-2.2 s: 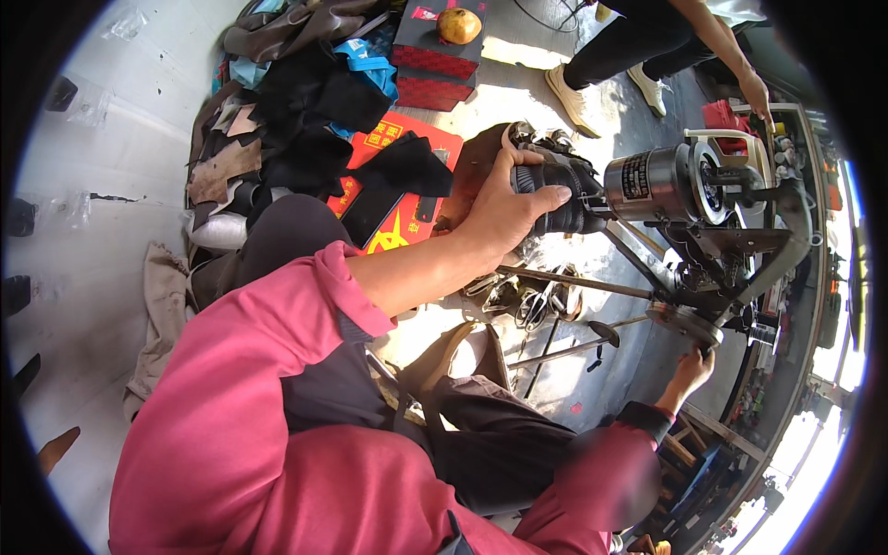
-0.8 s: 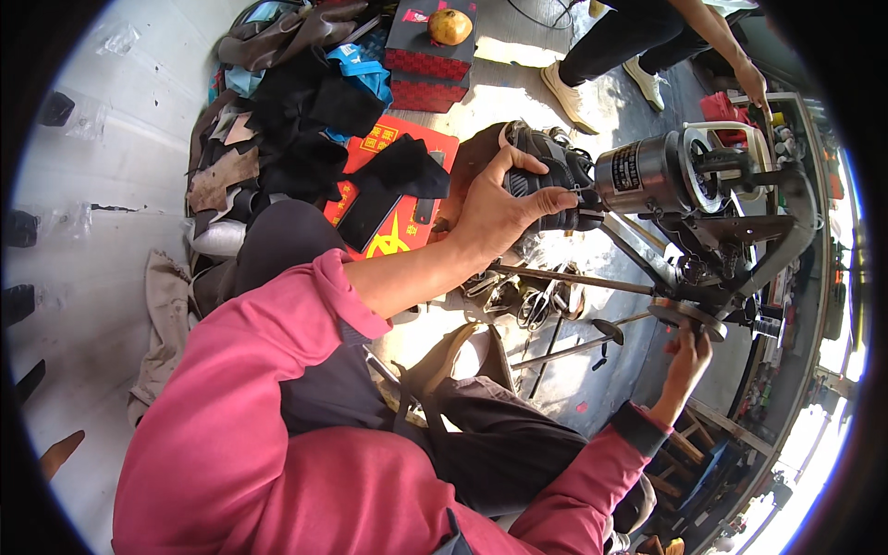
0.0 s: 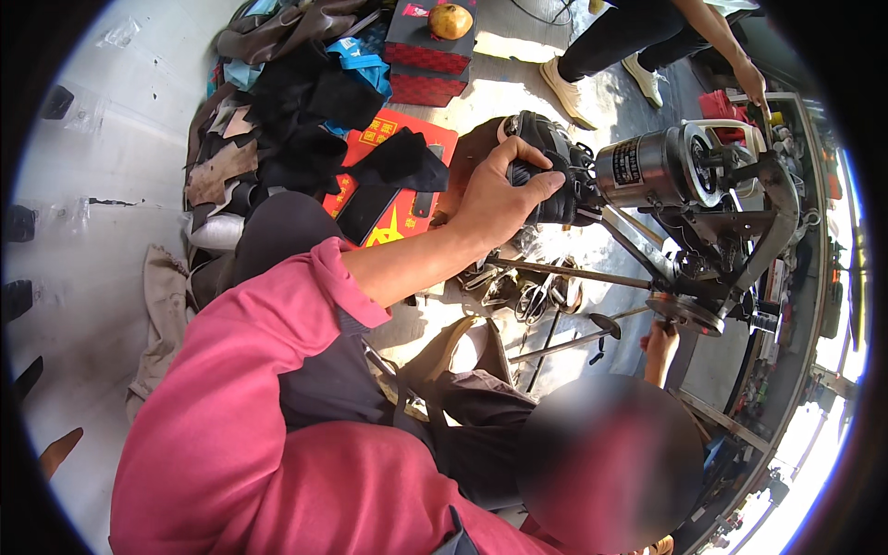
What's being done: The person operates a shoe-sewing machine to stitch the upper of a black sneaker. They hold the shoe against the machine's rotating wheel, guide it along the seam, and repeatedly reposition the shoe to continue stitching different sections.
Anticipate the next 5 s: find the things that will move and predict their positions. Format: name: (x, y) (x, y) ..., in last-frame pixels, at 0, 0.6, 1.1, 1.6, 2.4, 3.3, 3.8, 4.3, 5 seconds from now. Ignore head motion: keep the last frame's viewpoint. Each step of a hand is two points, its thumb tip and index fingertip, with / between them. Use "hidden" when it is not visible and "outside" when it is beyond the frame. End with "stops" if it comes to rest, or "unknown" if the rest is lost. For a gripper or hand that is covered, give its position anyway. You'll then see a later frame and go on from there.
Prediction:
left hand: (562, 180)/(546, 170) (562, 183)/(547, 168) (560, 186)/(546, 171) (565, 189)/(549, 172) (562, 194)/(545, 175) (557, 198)/(541, 180) (560, 206)/(545, 185) (534, 155)/(531, 150) (558, 176)/(528, 143)
right hand: (662, 315)/(661, 318) (645, 309)/(643, 317) (650, 311)/(647, 320) (659, 314)/(657, 319) (673, 321)/(671, 325) (664, 319)/(662, 323) (678, 324)/(675, 327) (682, 328)/(681, 328) (693, 329)/(692, 330)

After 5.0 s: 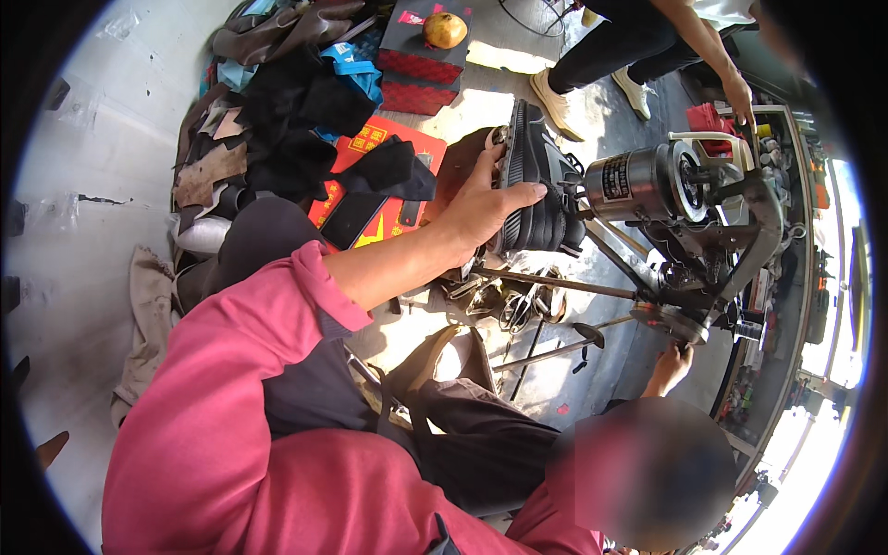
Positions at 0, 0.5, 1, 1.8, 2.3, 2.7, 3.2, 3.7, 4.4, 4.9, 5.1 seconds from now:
left hand: (547, 188)/(517, 154) (546, 193)/(512, 146) (544, 195)/(508, 142) (543, 198)/(505, 142) (540, 206)/(503, 143) (542, 205)/(502, 141) (541, 209)/(503, 143) (538, 211)/(503, 142) (540, 219)/(504, 146) (543, 218)/(508, 151) (533, 216)/(505, 155)
right hand: (677, 338)/(676, 338) (685, 340)/(683, 339) (687, 340)/(685, 339) (631, 318)/(628, 327) (628, 318)/(626, 328) (625, 320)/(623, 328) (622, 320)/(621, 328) (621, 320)/(620, 326) (648, 320)/(640, 326) (652, 276)/(650, 259) (648, 242)/(657, 227)

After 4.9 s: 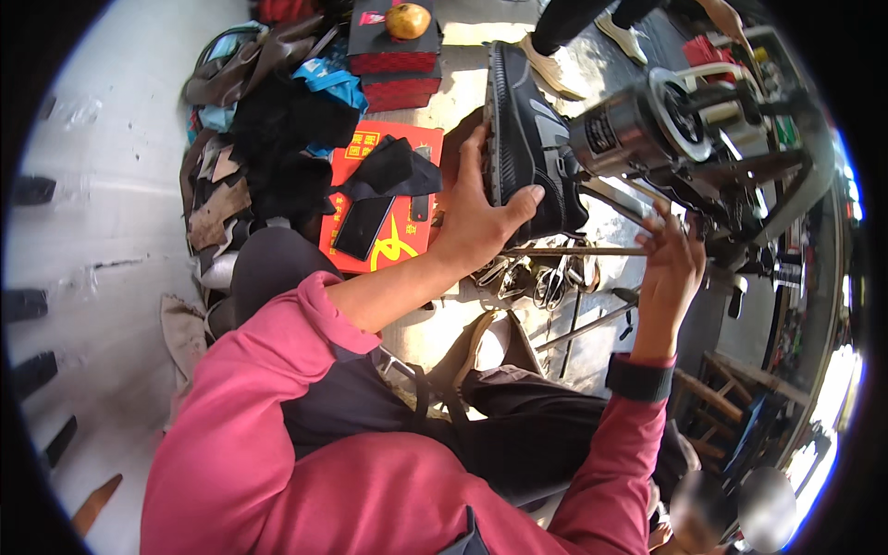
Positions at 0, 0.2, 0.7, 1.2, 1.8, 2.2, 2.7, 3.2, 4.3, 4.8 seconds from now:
black sneaker: (533, 144) (523, 152) (519, 154) (515, 151) (520, 152) (509, 140) (497, 130) (498, 133) (510, 120) (494, 122)
black-handled scissors: (549, 286) (549, 286) (549, 286) (549, 286) (546, 283) (548, 287) (550, 311) (520, 258) (563, 249) (545, 258)
left hand: (543, 189)/(495, 126) (532, 189)/(493, 131) (520, 192)/(490, 137) (517, 183)/(492, 131) (514, 181)/(495, 129) (496, 174)/(483, 128) (487, 177)/(461, 110) (495, 180)/(467, 116) (478, 155)/(480, 99) (467, 144)/(469, 96)
right hand: (676, 229)/(672, 211) (667, 193)/(673, 174) (630, 195)/(638, 195) (639, 225)/(664, 214) (545, 292)/(557, 285) (535, 282)/(543, 299) (576, 326)/(516, 331) (568, 258)/(503, 288) (596, 234)/(538, 296) (545, 279)/(529, 302)

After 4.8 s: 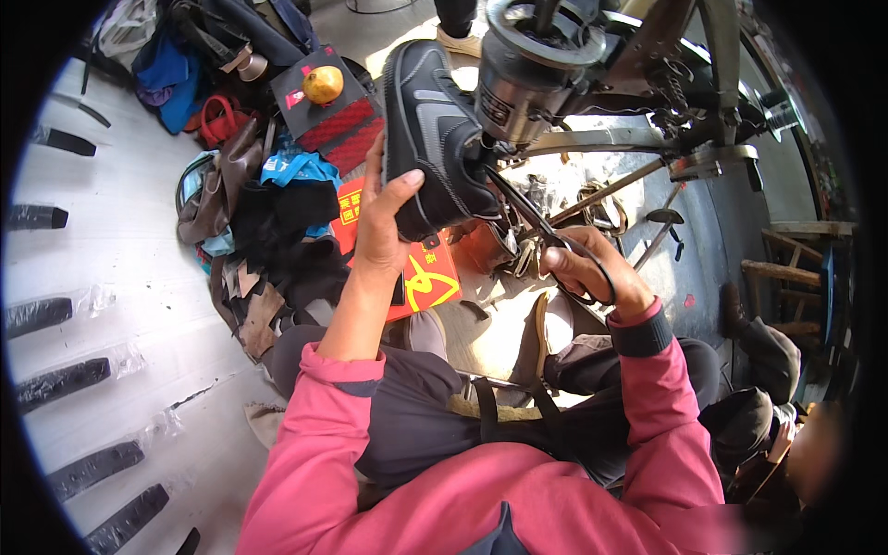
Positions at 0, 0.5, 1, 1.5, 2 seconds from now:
black sneaker: (430, 139) (449, 254) (523, 361) (397, 404) (379, 429)
black-handled scissors: (544, 233) (550, 266) (571, 261) (578, 384) (527, 422)
left hand: (415, 175)/(400, 127) (418, 236)/(429, 213) (499, 431)/(476, 292) (309, 333)/(367, 292) (297, 365)/(342, 329)
right hand: (550, 254)/(553, 279) (530, 283)/(552, 248) (533, 306)/(550, 298) (553, 402)/(531, 383) (543, 453)/(510, 449)

